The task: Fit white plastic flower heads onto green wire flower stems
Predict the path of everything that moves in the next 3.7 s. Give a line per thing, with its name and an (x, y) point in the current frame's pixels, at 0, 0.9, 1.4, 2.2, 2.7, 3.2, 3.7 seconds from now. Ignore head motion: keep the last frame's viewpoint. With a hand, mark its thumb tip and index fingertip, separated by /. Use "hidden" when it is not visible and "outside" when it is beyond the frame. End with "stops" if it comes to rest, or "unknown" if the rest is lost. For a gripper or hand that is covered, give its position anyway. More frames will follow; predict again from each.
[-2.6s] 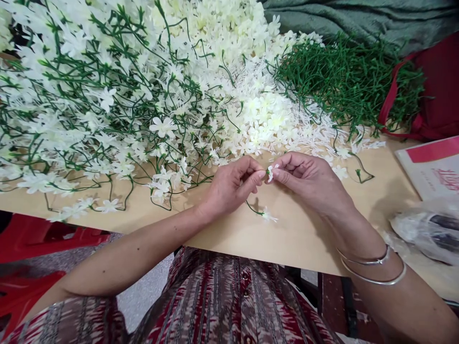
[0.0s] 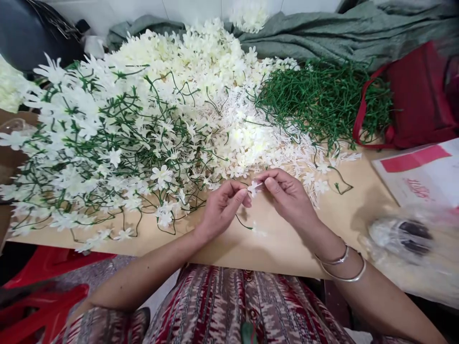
green wire stem with white blossom: (242, 222) (262, 176) (263, 193) (263, 191) (254, 193) (263, 191) (264, 191)
white plastic flower head: (253, 188) hidden hidden (275, 176) (261, 165) (271, 172) (270, 174)
small white plastic flower center: hidden hidden (283, 165) (293, 171) (274, 172) stops
left hand: (247, 191)/(246, 197) (258, 186)/(255, 182) (257, 185)/(260, 176) (264, 175)/(266, 168) (262, 161)/(258, 165) (268, 178)/(274, 173) (265, 177)/(272, 173)
right hand: (263, 180)/(256, 181) (287, 162)/(285, 164) (288, 165)/(285, 168) (296, 170)/(289, 170) (281, 171)/(278, 173) (270, 174)/(279, 166) (273, 172)/(274, 174)

